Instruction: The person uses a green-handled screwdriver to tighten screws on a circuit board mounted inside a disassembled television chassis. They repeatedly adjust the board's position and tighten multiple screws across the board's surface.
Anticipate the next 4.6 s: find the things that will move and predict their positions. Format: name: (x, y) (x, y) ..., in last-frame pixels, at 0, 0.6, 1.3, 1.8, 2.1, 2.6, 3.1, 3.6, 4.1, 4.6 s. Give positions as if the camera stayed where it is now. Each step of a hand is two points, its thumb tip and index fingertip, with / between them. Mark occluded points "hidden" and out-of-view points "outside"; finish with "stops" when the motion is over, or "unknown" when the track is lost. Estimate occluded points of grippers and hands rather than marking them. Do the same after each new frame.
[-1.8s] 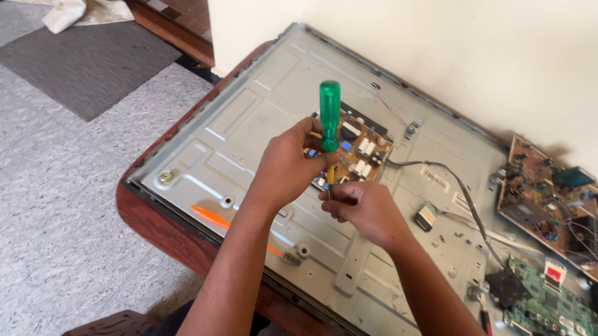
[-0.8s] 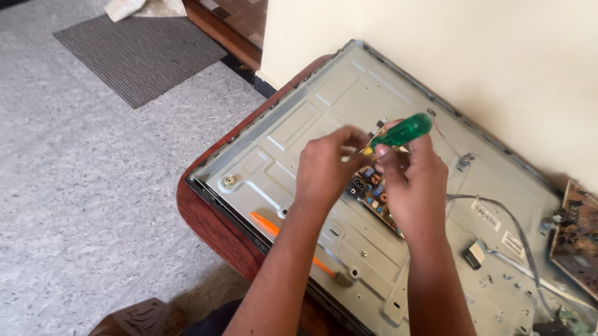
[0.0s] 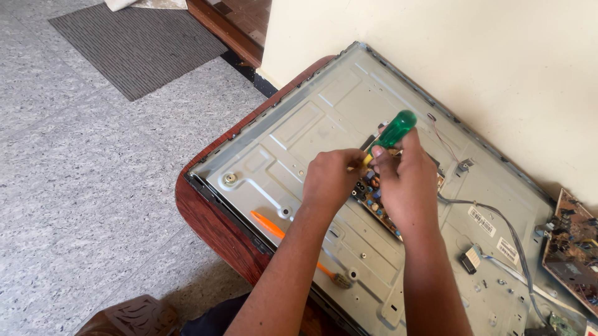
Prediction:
green-handled screwdriver: (384, 140) (384, 141) (391, 140) (391, 143) (389, 146) (378, 136) (387, 141) (390, 147) (386, 145) (363, 146)
left hand: (362, 171)/(365, 157) (361, 170)/(364, 155) (364, 170)/(366, 157) (375, 164)/(382, 136) (381, 166)/(373, 146) (380, 149)/(383, 124) (391, 159)/(390, 130) (387, 162)/(384, 146) (393, 163)/(392, 131) (382, 158)/(375, 137)
right hand: (377, 146)/(386, 132) (376, 146)/(385, 133) (376, 144)/(398, 136) (388, 141)/(407, 107) (388, 129)/(400, 102) (381, 128)/(383, 105) (402, 130)/(412, 92) (404, 126)/(412, 101) (402, 126)/(416, 102) (426, 170)/(439, 151)

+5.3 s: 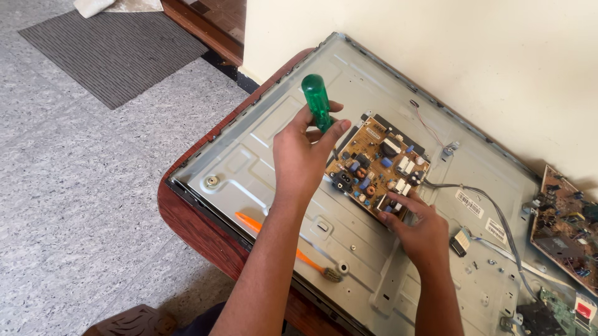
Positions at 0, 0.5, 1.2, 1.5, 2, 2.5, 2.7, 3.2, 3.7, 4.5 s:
right hand: (377, 214)/(390, 189) (368, 211)/(385, 190) (374, 211)/(391, 193) (376, 210)/(392, 192) (371, 211)/(388, 194) (373, 212)/(389, 195) (373, 211)/(389, 194) (364, 215)/(384, 192) stops

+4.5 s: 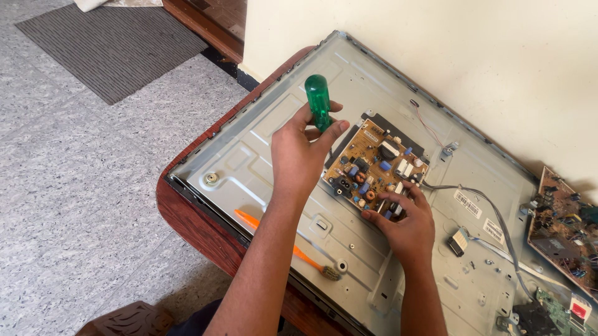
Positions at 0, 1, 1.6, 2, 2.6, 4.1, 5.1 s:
right hand: (364, 215)/(382, 196) (373, 213)/(392, 197) (366, 211)/(385, 194) (369, 209)/(387, 191) (368, 210)/(386, 190) (384, 210)/(401, 182) (367, 214)/(381, 191)

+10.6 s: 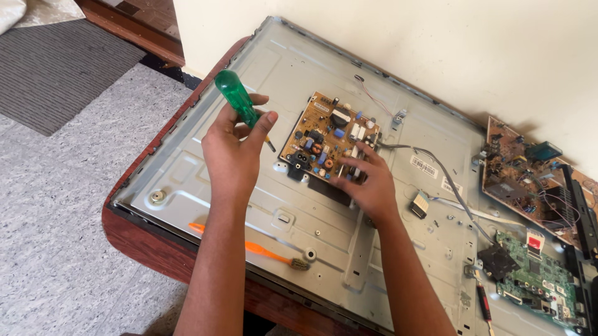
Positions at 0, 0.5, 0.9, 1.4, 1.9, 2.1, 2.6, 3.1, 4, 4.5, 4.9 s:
green-handled screwdriver: (248, 112) (246, 111) (247, 111) (247, 111) (246, 110) (246, 115) (277, 157) (268, 145) (274, 153) stops
left hand: (275, 115)/(263, 101) (274, 114)/(264, 101) (275, 115)/(263, 101) (275, 113)/(262, 100) (273, 111)/(262, 99) (266, 120)/(261, 112) (300, 178)/(271, 161) (281, 159)/(272, 152) stops

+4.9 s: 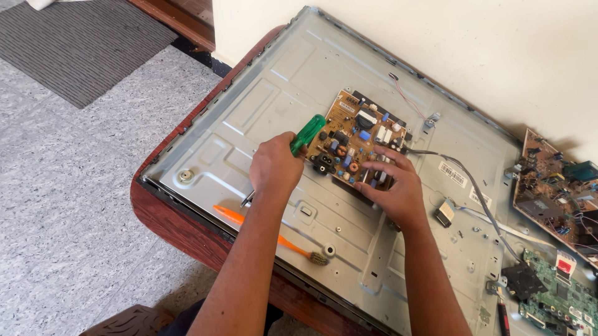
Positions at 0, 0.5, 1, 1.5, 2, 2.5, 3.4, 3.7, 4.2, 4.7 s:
green-handled screwdriver: (297, 145) (297, 145) (295, 144) (298, 144) (297, 145) (296, 147) (296, 147) (296, 147) (295, 140) (309, 125)
left hand: (305, 149)/(296, 144) (303, 155)/(299, 147) (303, 150)/(295, 143) (304, 153)/(295, 143) (304, 156)/(296, 146) (305, 155)/(295, 144) (305, 155)/(295, 145) (305, 155)/(294, 144) (309, 147)/(297, 141) (326, 128)/(316, 125)
right hand: (358, 188)/(365, 166) (356, 188)/(364, 164) (356, 188)/(364, 168) (355, 189)/(363, 168) (356, 189)/(363, 169) (356, 191)/(364, 171) (352, 191)/(362, 171) (364, 178)/(370, 162) (456, 193)/(437, 182) (448, 196)/(434, 184)

